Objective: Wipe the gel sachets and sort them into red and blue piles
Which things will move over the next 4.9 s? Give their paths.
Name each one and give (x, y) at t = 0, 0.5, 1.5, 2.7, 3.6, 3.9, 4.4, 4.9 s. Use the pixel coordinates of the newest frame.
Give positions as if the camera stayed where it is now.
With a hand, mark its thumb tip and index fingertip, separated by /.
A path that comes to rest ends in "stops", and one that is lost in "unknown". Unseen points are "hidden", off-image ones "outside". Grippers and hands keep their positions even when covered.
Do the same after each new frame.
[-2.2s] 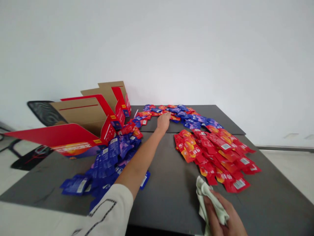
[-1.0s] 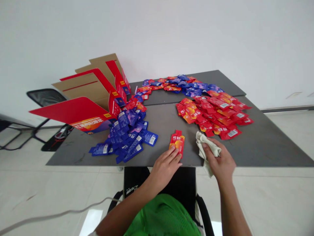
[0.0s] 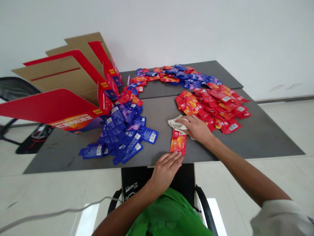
white wiping cloth: (179, 124) (177, 133) (179, 132) (178, 119) (200, 126) (208, 139) stops
red gel sachet: (179, 142) (179, 146) (178, 145) (180, 141) (180, 139) (183, 141) (181, 138) (188, 143)
left hand: (181, 164)/(184, 158) (181, 164)/(185, 158) (182, 164)/(185, 159) (182, 164)/(185, 159) (183, 147)/(183, 145) (185, 135)/(176, 124) (188, 131)/(184, 129) (184, 165)/(188, 158)
right hand: (183, 127)/(177, 121) (180, 140)/(173, 133) (183, 138)/(176, 129) (181, 122)/(175, 116) (199, 128)/(200, 118) (205, 138)/(207, 131) (208, 136)/(211, 129) (207, 136)/(210, 129)

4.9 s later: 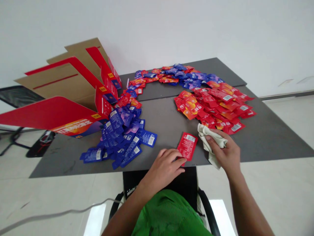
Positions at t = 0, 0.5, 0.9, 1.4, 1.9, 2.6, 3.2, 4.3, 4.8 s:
white wiping cloth: (210, 142) (180, 154) (195, 126) (188, 133) (185, 140) (221, 150) (221, 151) (221, 148) (218, 151)
red gel sachet: (187, 146) (188, 142) (186, 147) (185, 148) (185, 151) (189, 144) (176, 146) (117, 124) (193, 108)
left hand: (184, 169)/(187, 161) (181, 176)/(186, 169) (180, 174)/(186, 169) (180, 172)/(185, 169) (180, 171)/(186, 170) (200, 158)/(185, 145) (175, 145)/(174, 157) (115, 122)/(122, 134) (193, 104)/(190, 116)
right hand: (207, 138)/(210, 131) (188, 159)/(179, 150) (197, 130)/(192, 121) (194, 137)/(186, 129) (189, 146)/(182, 138) (217, 148)/(221, 140) (217, 147)/(221, 138) (216, 147)/(220, 138) (216, 148)/(217, 140)

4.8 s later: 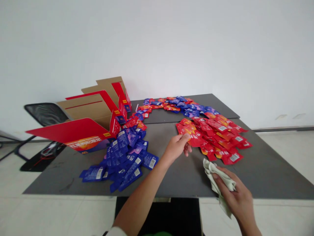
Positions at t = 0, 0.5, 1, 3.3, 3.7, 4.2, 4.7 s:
white wiping cloth: (218, 181) (218, 181) (218, 180) (217, 174) (217, 176) stops
red gel sachet: (191, 135) (193, 126) (195, 131) hidden hidden hidden hidden
red gel sachet: hidden hidden hidden (188, 116) (184, 161) (175, 166) (175, 170)
left hand: (191, 132)/(189, 142) (198, 126)/(200, 133) (199, 134)/(200, 144) (182, 120)/(181, 121) (180, 157)/(178, 152) (180, 180)/(175, 162) (184, 201)/(187, 188)
right hand: (216, 177)/(217, 169) (215, 177)/(215, 169) (216, 177)/(216, 169) (216, 176)/(217, 166) (214, 172)/(217, 164) (214, 171)/(218, 164) (212, 171)/(216, 165)

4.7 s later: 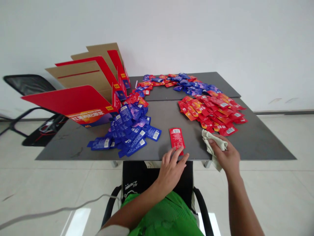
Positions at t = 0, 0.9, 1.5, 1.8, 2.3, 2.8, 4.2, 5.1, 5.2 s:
white wiping cloth: (213, 146) (174, 124) (175, 128) (178, 124) (178, 120) (206, 144) (189, 138) (177, 134) (181, 126)
left hand: (184, 163)/(187, 154) (178, 162)/(183, 158) (179, 162)/(184, 159) (179, 162)/(184, 159) (180, 162)/(183, 159) (187, 150)/(180, 136) (177, 167)/(182, 161) (175, 163)/(181, 161) (176, 162)/(181, 160)
right hand: (210, 140)/(214, 136) (179, 128)/(173, 122) (177, 133)/(173, 127) (180, 129)/(175, 122) (180, 123)/(178, 117) (204, 142)/(206, 136) (190, 144)/(188, 135) (181, 140)/(175, 133) (184, 131)/(180, 123)

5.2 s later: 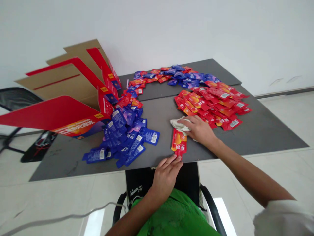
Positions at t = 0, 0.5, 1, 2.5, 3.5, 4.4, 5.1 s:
white wiping cloth: (181, 125) (199, 131) (201, 130) (194, 141) (196, 141) (196, 142) (193, 139)
red gel sachet: (180, 141) (180, 140) (182, 136) (180, 115) (203, 95) stops
left hand: (179, 167)/(184, 163) (193, 152)/(181, 139) (180, 147)/(180, 148) (181, 112)/(180, 123) (206, 99)/(206, 106) (198, 87)/(197, 94) (188, 77)/(186, 73)
right hand: (184, 131)/(178, 123) (196, 132)/(197, 125) (199, 130)/(200, 122) (193, 140)/(190, 134) (193, 139)/(190, 133) (193, 139)/(190, 133) (192, 141)/(189, 136)

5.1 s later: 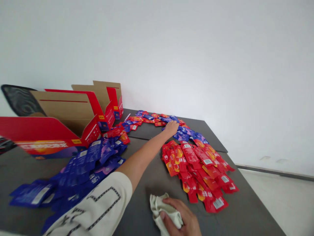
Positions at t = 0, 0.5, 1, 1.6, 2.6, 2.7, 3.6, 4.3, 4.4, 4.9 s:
white wiping cloth: (164, 212) (165, 210) (165, 209) (182, 210) (169, 209) (158, 210) (145, 199) (149, 191) (155, 186) (180, 224)
blue gel sachet: hidden hidden hidden (164, 193) (139, 217) (138, 218) (135, 223) (137, 221) (139, 218) (146, 217)
left hand: (179, 130)/(178, 126) (178, 128)/(175, 124) (179, 123)/(176, 124) (153, 205)/(161, 194) outside outside outside outside outside (152, 211)/(150, 190)

